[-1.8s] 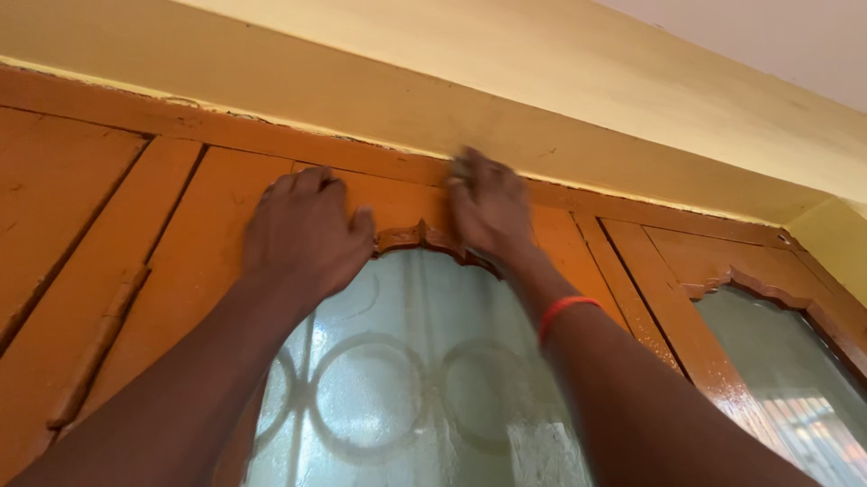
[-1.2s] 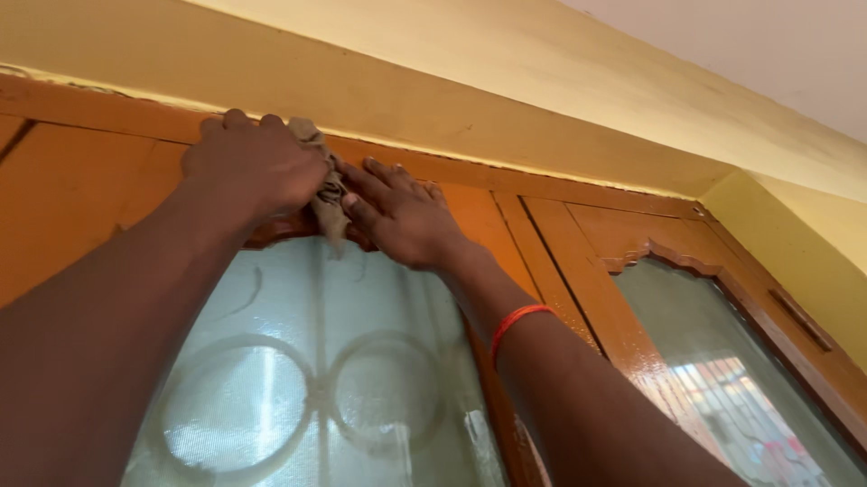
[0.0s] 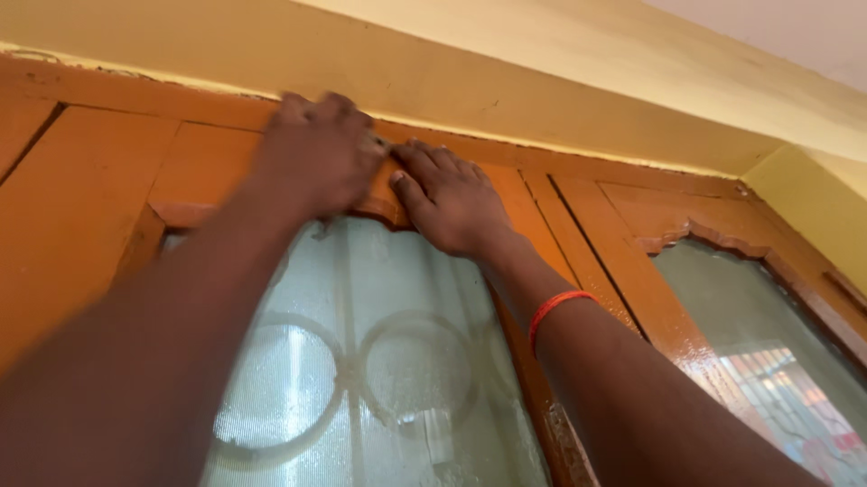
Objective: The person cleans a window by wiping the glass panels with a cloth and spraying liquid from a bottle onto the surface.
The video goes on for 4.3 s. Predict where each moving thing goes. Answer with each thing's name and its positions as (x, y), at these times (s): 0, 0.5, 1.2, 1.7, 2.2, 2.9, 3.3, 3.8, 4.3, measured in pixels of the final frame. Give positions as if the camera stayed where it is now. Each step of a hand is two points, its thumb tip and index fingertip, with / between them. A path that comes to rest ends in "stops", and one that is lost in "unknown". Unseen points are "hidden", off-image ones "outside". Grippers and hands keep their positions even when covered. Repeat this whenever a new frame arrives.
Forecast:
crumpled brown cloth: (345, 152) (121, 106) (85, 146) (43, 219) (74, 289) (38, 473) (91, 407) (140, 417) (296, 235)
left hand: (368, 153)/(355, 131) (131, 149)/(164, 109) (108, 173)/(75, 116) (69, 258)/(32, 185) (90, 334)/(74, 248) outside/(40, 419) (115, 469)/(92, 366) (161, 467)/(126, 369) (315, 263)/(298, 203)
right hand: (402, 179)/(403, 146) (402, 183)/(403, 148) (429, 237)/(456, 189) (448, 324)/(482, 253) (465, 362)/(496, 283) (471, 389)/(501, 305) (486, 395)/(510, 313) (488, 398)/(508, 318) (478, 403)/(496, 320)

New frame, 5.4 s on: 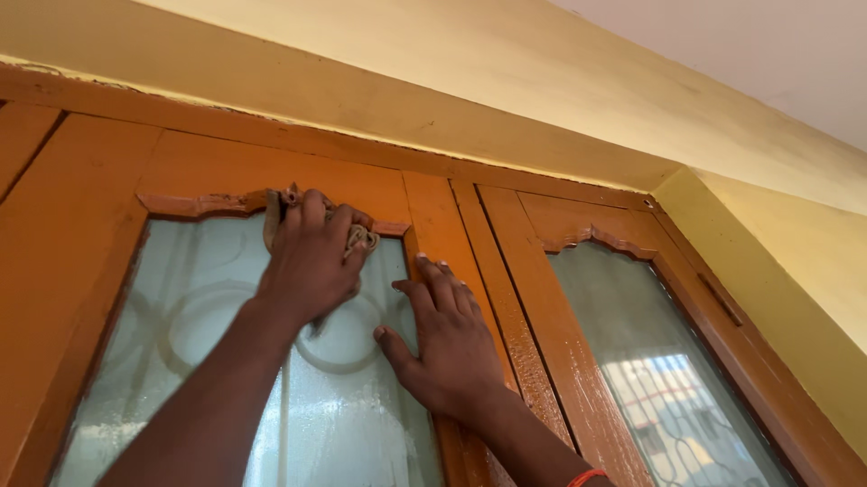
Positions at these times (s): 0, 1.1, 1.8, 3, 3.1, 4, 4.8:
crumpled brown cloth: (325, 230) (301, 220) (394, 245) (372, 290) (362, 313) (384, 289) outside
left hand: (363, 250)/(357, 223) (328, 241)/(321, 208) (402, 259)/(405, 230) (191, 275)/(193, 224) (183, 273)/(188, 223) (189, 288)/(187, 225) (168, 363)/(167, 298)
right hand: (382, 332)/(403, 282) (371, 336)/(392, 286) (432, 319)/(432, 260) (362, 310)/(394, 273) (355, 337)/(393, 293) (384, 317)/(374, 254) outside/(407, 450)

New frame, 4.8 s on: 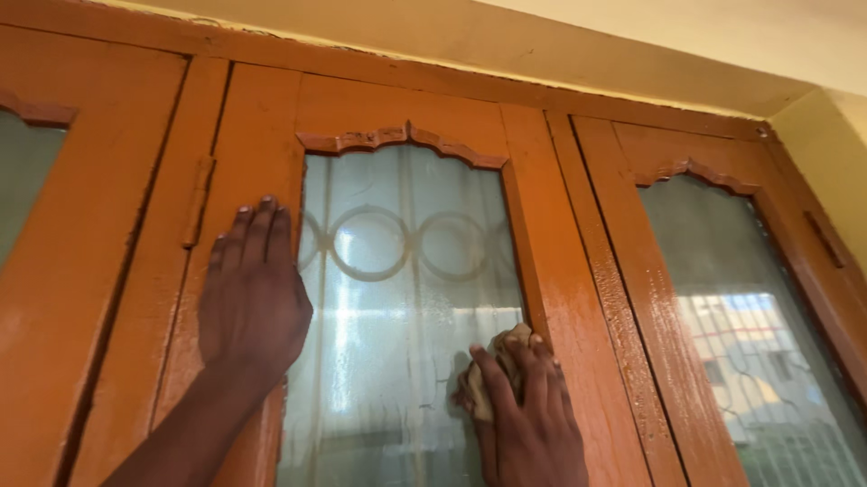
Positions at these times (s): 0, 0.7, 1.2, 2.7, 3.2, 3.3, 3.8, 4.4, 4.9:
crumpled brown cloth: (493, 373) (454, 310) (438, 254) (382, 244) (430, 342) (442, 286) (376, 409) (351, 368) (482, 351)
left hand: (282, 263)/(274, 211) (266, 270)/(256, 214) (277, 273)/(267, 217) (285, 274)/(272, 223) (283, 278)/(276, 230) (284, 279)/(277, 230) (287, 280)/(286, 235) (291, 289)/(294, 247) (304, 288)/(303, 245)
right hand: (474, 400)/(478, 342) (429, 338)/(434, 297) (414, 272)/(439, 229) (371, 258)/(397, 205) (425, 351)/(431, 290) (428, 304)/(445, 252) (367, 445)/(368, 371) (344, 394)/(358, 321) (467, 372)/(479, 312)

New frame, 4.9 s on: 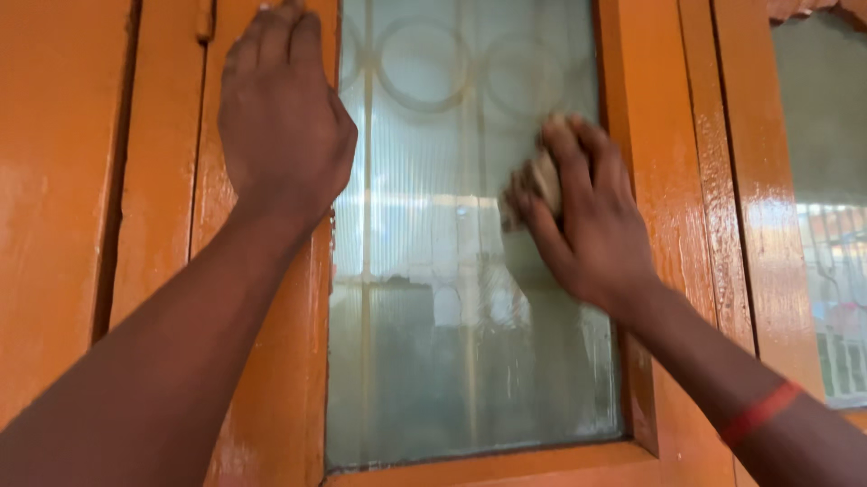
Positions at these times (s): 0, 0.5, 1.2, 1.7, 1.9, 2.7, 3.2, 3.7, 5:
crumpled brown cloth: (543, 179) (415, 296) (405, 304) (473, 158) (421, 254) (585, 304) (566, 182) (656, 326) (651, 319)
left hand: (314, 89)/(306, 22) (310, 92)/(300, 25) (312, 95)/(307, 32) (319, 96)/(309, 30) (315, 103)/(301, 29) (337, 236)/(335, 163) (345, 267)/(335, 194) (335, 266)/(329, 196) (326, 281)/(319, 214)
right hand: (522, 204)/(545, 128) (409, 330)/(410, 243) (413, 342)/(408, 252) (457, 187)/(482, 117) (420, 284)/(426, 203) (562, 328)/(603, 259) (552, 205)/(581, 144) (630, 344)/(667, 277) (620, 332)/(681, 277)

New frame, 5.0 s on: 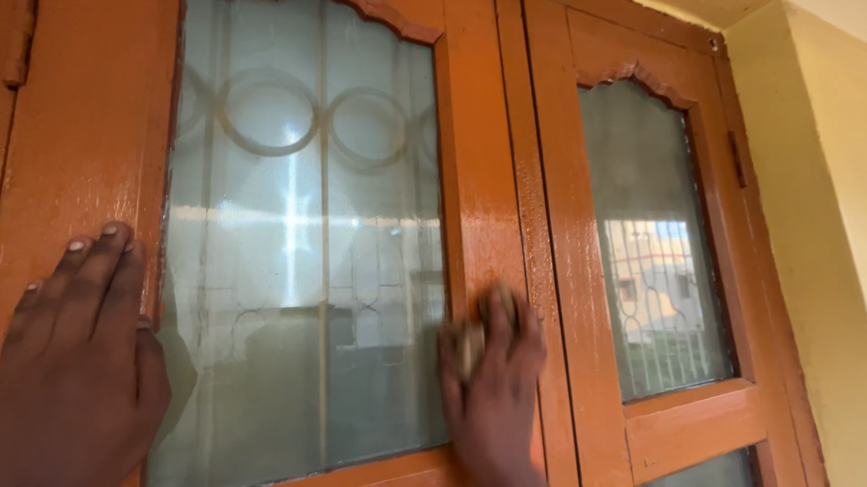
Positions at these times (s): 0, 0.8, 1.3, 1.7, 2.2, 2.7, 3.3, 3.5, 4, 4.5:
crumpled brown cloth: (477, 338) (302, 393) (393, 437) (306, 433) (351, 389) (240, 278) (352, 295) (391, 296) (282, 411) outside
left hand: (137, 322)/(128, 248) (283, 414)/(297, 337) (435, 453)/(397, 387) (330, 482)/(342, 426) (396, 431)/(396, 390) (285, 307)/(272, 264) (376, 312)/(359, 268) (404, 299)/(392, 261) (319, 427)/(347, 400) outside/(50, 479)
right hand: (453, 350)/(500, 302) (293, 448)/(321, 362) (480, 388)/(498, 332) (483, 404)/(501, 352) (471, 413)/(492, 354) (466, 414)/(484, 358) (469, 416)/(476, 361) (472, 418)/(480, 359) (466, 416)/(474, 365) (457, 412)/(469, 366)

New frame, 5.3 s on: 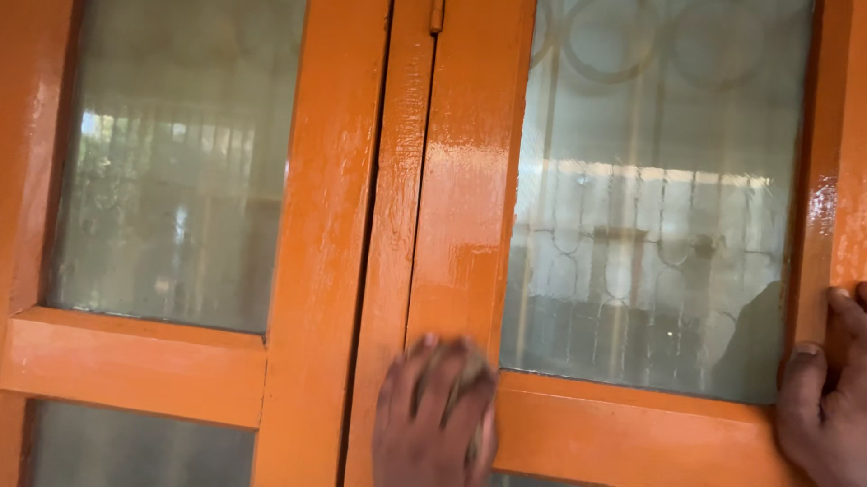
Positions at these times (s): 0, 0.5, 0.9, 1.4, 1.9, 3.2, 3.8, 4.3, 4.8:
crumpled brown cloth: (458, 392) (474, 162) (432, 334) (448, 147) (424, 417) (512, 288) (527, 454) (659, 398) (694, 411)
left hand: (486, 406)/(484, 379) (503, 165)/(491, 147) (457, 329)/(445, 297) (466, 150)/(453, 122) (447, 420)/(444, 397) (527, 297)/(533, 280) (545, 454)/(546, 431) (673, 400)/(676, 365) (693, 442)/(709, 337)
right hand: (806, 348)/(839, 301) (793, 338)/(823, 305) (802, 339)/(830, 302) (800, 344)/(824, 295) (821, 344)/(842, 290) (784, 350)/(803, 299) (777, 375)/(803, 315) (767, 399)/(785, 359) (716, 408)/(707, 367)

